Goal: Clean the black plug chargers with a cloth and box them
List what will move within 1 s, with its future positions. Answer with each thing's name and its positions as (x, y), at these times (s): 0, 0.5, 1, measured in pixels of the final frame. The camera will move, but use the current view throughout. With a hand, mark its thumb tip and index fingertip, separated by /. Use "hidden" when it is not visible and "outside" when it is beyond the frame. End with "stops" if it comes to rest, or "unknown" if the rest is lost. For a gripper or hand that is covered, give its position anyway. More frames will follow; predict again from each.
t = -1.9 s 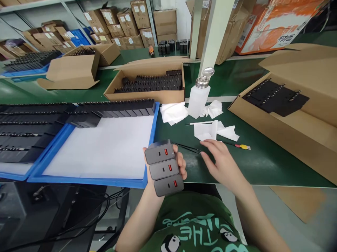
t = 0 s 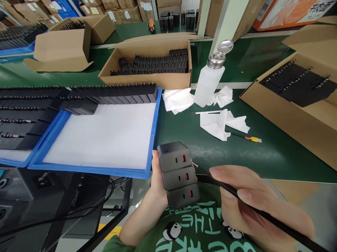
black tweezers: (258, 209) (257, 194) (234, 159)
right hand: (226, 185)/(233, 194) (222, 178)/(239, 182) (223, 161)/(237, 159)

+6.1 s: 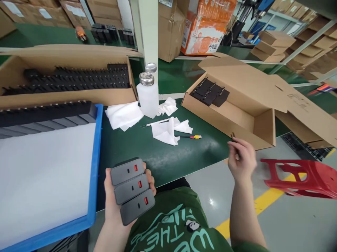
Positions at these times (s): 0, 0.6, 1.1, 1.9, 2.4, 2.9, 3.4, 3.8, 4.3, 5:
stack of three black chargers: (132, 189) (120, 199) (135, 208) (130, 174) (128, 177) (131, 181) (132, 180) (137, 187) stops
black tweezers: (235, 145) (192, 141) stops
white cleaning cloth: (165, 132) (167, 127) (115, 182) (175, 133) (132, 178) (143, 170) (143, 174) (155, 176) (158, 179) (190, 181)
left hand: (112, 167)/(141, 169) (93, 180)/(130, 177) (117, 168)/(135, 165) (101, 158)/(130, 157) (112, 160)/(137, 160) (109, 161)/(135, 159) (112, 160)/(138, 159) (117, 165)/(146, 160) (116, 167)/(146, 161) (107, 169)/(141, 165)
right hand: (237, 149)/(234, 144) (170, 132)/(169, 135) (135, 194)/(140, 204) (176, 145)/(175, 148) (148, 189)/(143, 196) (145, 188)/(139, 196) (142, 195)/(133, 200) (149, 197)/(153, 211) (152, 202)/(139, 216) (177, 183)/(179, 178)

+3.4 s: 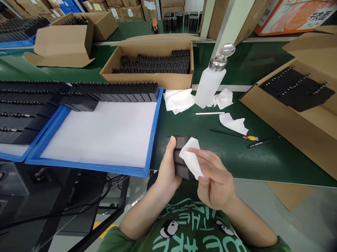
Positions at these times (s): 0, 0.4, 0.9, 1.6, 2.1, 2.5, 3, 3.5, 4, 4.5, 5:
stack of three black chargers: (183, 157) (188, 164) (188, 166) (188, 166) (187, 158) (182, 149) (203, 151) (211, 154) (196, 159) stops
white cleaning cloth: (191, 156) (199, 162) (204, 167) (248, 185) (237, 158) (233, 147) (226, 138) stops
left hand: (173, 134)/(188, 141) (178, 139)/(196, 145) (178, 140)/(196, 146) (172, 139)/(192, 147) (175, 134)/(190, 142) (166, 127)/(182, 134) (219, 174)/(199, 135) (212, 176)/(200, 139) (185, 174)/(182, 138) (180, 170)/(178, 138) (179, 165)/(184, 141)
right hand: (200, 173)/(189, 174) (201, 179)/(206, 192) (206, 184)/(196, 190) (257, 180)/(253, 176) unknown

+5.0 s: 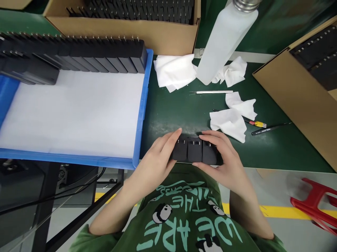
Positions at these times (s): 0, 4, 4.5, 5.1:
group of three black chargers: (31, 71) (33, 71) (201, 143) (189, 140)
left hand: (174, 155)/(181, 129) (39, 76)/outside (215, 168)/(185, 110) (135, 61)/(134, 43)

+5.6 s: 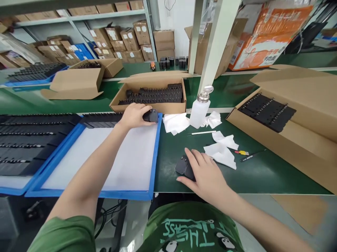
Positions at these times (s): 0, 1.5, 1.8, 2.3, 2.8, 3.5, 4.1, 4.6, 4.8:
white cleaning cloth: (221, 154) (218, 152) (235, 147) (223, 95) (205, 94) (206, 97) (207, 104) (220, 154) (227, 178)
group of three black chargers: (190, 169) (215, 177) stops
group of three black chargers: (148, 115) (183, 175) (182, 175) (181, 177) (181, 176) (184, 175) (183, 177) stops
left hand: (155, 123)/(151, 110) (175, 180)/(173, 156) (175, 178)/(175, 159) (173, 177)/(174, 159) (177, 180)/(176, 160) (181, 194)/(178, 160) (181, 189)/(179, 162) (181, 187)/(180, 166) (180, 182)/(180, 167)
right hand: (179, 178)/(185, 152) (223, 155)/(229, 159) (241, 136)/(233, 143) (223, 100)/(217, 98) (218, 103)/(202, 102) (219, 104)/(204, 102) (221, 104)/(219, 110) unknown

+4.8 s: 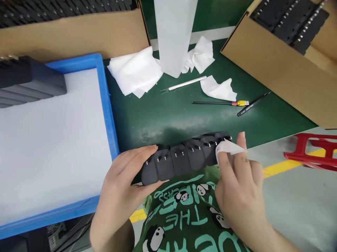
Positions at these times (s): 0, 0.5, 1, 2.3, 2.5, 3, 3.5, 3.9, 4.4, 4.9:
white cleaning cloth: (227, 148) (188, 165) (214, 184) (230, 158) (205, 164) (181, 167) (176, 153) (172, 142) (140, 155) (162, 144)
left hand: (160, 172)/(157, 151) (156, 168)/(157, 153) (155, 179)/(145, 145) (139, 170)/(142, 143) (142, 170)/(146, 146) (165, 180)/(151, 143) (173, 183)/(169, 168) (183, 183)/(192, 172) (187, 176)/(190, 173) (186, 179)/(190, 173)
right hand: (234, 172)/(217, 154) (190, 184)/(181, 167) (206, 194)/(190, 182) (229, 178)/(216, 157) (208, 178)/(196, 163) (198, 184)/(178, 170) unknown

